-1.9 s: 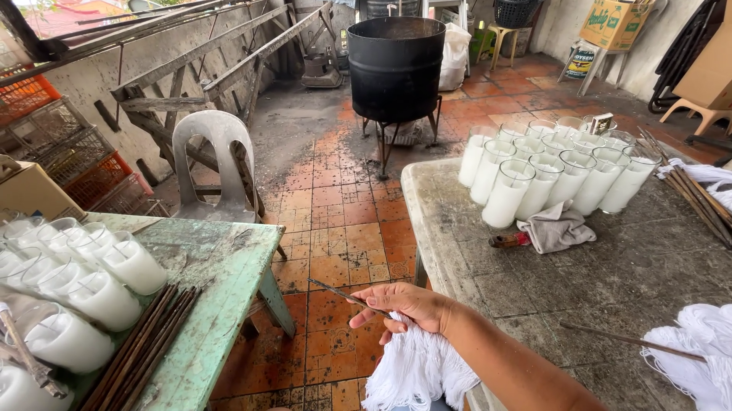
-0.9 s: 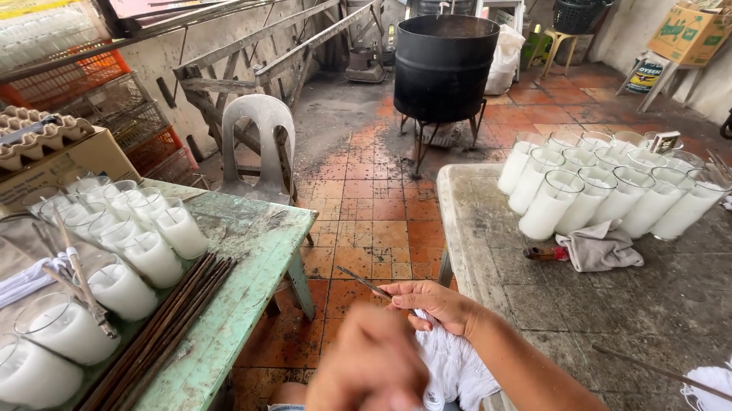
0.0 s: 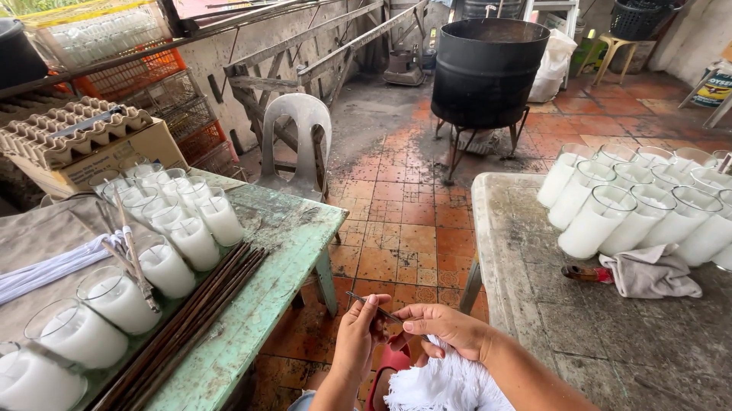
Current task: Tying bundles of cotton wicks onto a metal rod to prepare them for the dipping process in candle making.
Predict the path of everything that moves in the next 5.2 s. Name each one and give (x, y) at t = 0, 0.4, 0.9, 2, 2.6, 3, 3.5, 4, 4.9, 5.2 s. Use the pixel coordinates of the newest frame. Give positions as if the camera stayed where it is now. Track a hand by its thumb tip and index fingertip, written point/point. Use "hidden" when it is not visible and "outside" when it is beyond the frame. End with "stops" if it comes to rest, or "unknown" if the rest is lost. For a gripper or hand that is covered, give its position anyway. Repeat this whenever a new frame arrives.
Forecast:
thin metal rod: (385, 313) (389, 310) (386, 303) (388, 302) (386, 300) (387, 299) (388, 300) (388, 301) (391, 299) (396, 296)
bundle of white cotton wicks: (446, 384) (449, 382) (451, 377) (455, 371) (457, 373) (459, 374) (459, 375) (460, 376) (449, 374) (449, 372)
left hand: (374, 296)/(390, 299) (392, 309)/(400, 302) outside/(476, 358) unknown
right hand: (405, 327)/(390, 322) (409, 321)/(391, 311) (410, 316)/(395, 308) (409, 312)/(394, 303) (407, 313)/(392, 304) (407, 309)/(391, 303) (408, 311)/(391, 302) (409, 310)/(392, 301) (412, 310)/(396, 302) (413, 305)/(401, 300)

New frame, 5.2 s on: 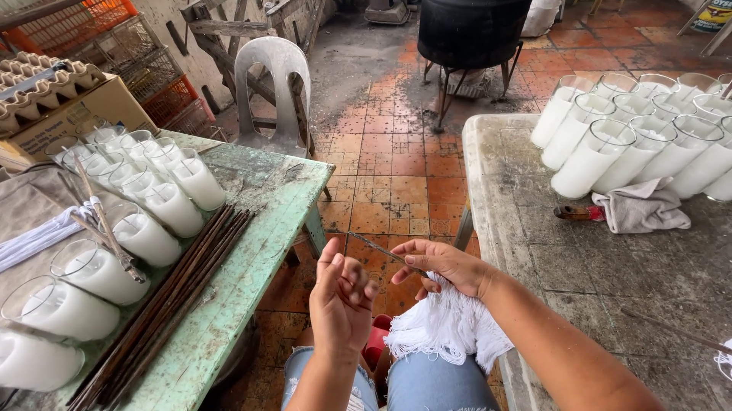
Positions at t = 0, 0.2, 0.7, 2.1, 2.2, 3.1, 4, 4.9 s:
thin metal rod: (388, 252) (383, 259) (374, 273) (385, 273) (389, 278) (401, 234) (392, 235) (389, 245)
bundle of white cotton wicks: (445, 323) (444, 326) (441, 328) (443, 319) (447, 319) (443, 301) (425, 317) (429, 328)
left hand: (340, 260)/(337, 242) (349, 253)/(357, 243) (369, 254)/(396, 261) (428, 280)/(441, 274) (435, 284)/(444, 277) (447, 320)/(449, 283) (383, 321)/(372, 309) (414, 288)/(413, 283)
right hand: (406, 261)/(394, 256) (404, 271)/(399, 267) (394, 286)/(394, 281) (449, 306)/(456, 296) (448, 306)/(463, 297) (433, 262)/(431, 252) (432, 267)/(422, 262) (426, 277)/(420, 270)

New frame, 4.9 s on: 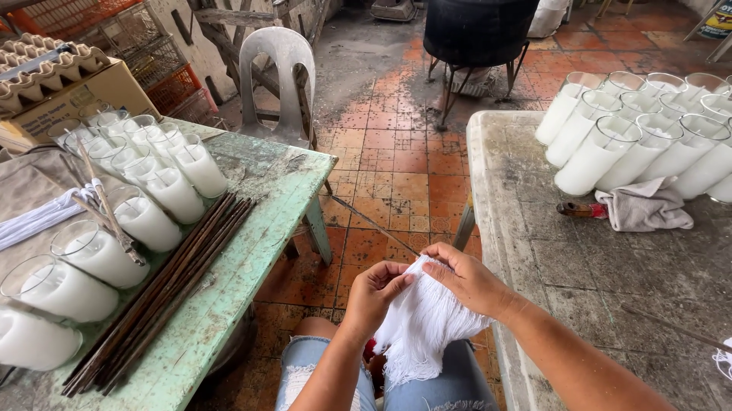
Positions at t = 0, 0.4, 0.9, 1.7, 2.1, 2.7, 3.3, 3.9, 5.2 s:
left hand: (413, 278)/(411, 273) (413, 279)/(413, 275) (414, 275)/(414, 270) (413, 275)/(414, 270) (408, 271)/(413, 270) (416, 280)/(417, 280) (422, 285)/(423, 281) (425, 285)/(426, 269) (416, 271)/(417, 266)
right hand: (425, 266)/(419, 259) (422, 272)/(425, 274) (425, 269)/(422, 265) (429, 263)/(427, 260) (429, 259)/(424, 265) (426, 267)/(422, 268) (430, 274)/(430, 264) (428, 273)/(437, 256) (434, 262)/(431, 267)

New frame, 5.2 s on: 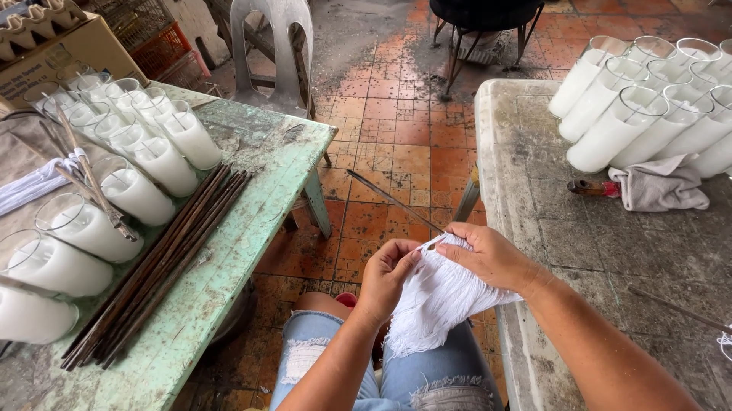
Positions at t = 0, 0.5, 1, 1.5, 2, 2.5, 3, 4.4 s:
left hand: (419, 252)/(420, 247) (428, 262)/(423, 259) (426, 259)/(425, 261) (421, 253)/(421, 255) (410, 248)/(415, 253) (417, 252)/(422, 253) (404, 241)/(406, 239) (417, 254)/(420, 251)

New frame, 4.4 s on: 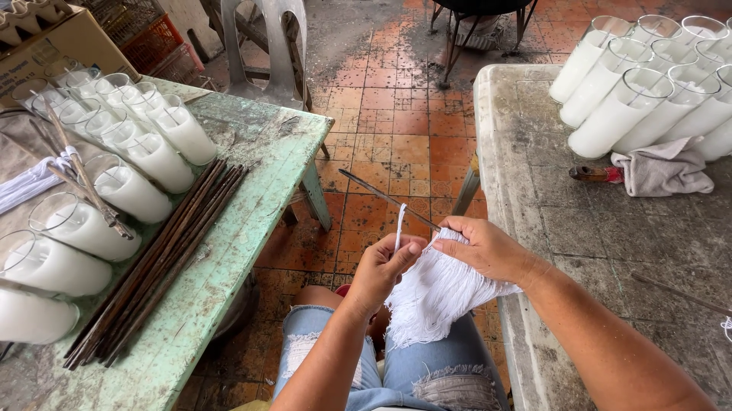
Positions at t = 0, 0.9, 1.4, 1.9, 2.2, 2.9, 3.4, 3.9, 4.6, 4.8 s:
left hand: (416, 244)/(420, 241) (410, 245)/(414, 240) (426, 253)/(422, 249) (425, 248)/(424, 245) (428, 249)/(425, 241) (428, 251)/(424, 246) (427, 249)/(426, 247) (424, 249)/(424, 251) (414, 243)/(415, 249) (426, 251)/(426, 255)

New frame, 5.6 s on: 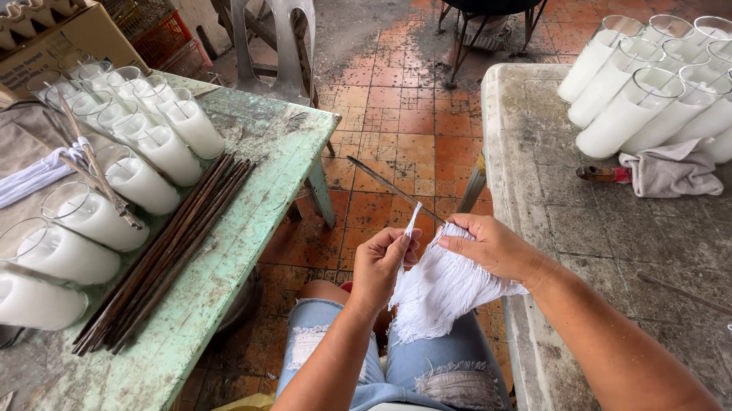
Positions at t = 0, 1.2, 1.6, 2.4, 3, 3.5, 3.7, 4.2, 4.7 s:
left hand: (409, 236)/(417, 233) (428, 250)/(428, 244) (430, 251)/(427, 247) (417, 245)/(417, 244) (408, 236)/(422, 238) (409, 235)/(424, 234) (409, 235)/(424, 236) (424, 247)/(426, 242) (426, 247)/(425, 243)

